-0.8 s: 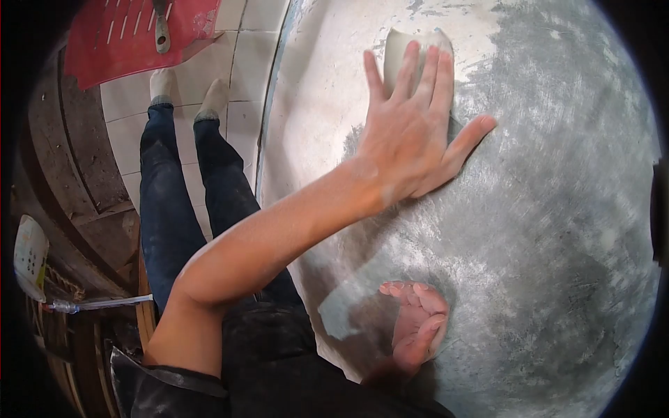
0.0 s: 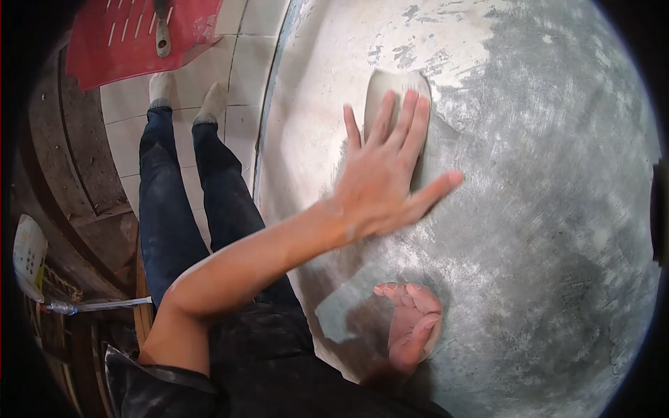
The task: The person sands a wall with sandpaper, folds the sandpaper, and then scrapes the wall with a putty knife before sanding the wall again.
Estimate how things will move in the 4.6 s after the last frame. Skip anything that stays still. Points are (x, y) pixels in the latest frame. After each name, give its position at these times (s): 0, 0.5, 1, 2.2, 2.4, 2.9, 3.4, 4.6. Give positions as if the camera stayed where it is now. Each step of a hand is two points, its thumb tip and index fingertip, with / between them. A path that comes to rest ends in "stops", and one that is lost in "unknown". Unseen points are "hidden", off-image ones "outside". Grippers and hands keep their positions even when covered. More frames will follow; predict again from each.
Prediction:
pale folded sandpaper: (397, 109) (405, 85) (406, 97) (397, 68) (400, 74) (409, 88) (419, 105) (456, 86)
left hand: (462, 190)/(417, 95) (482, 147)/(422, 67) (488, 151)/(420, 77) (475, 112)/(412, 54) unknown

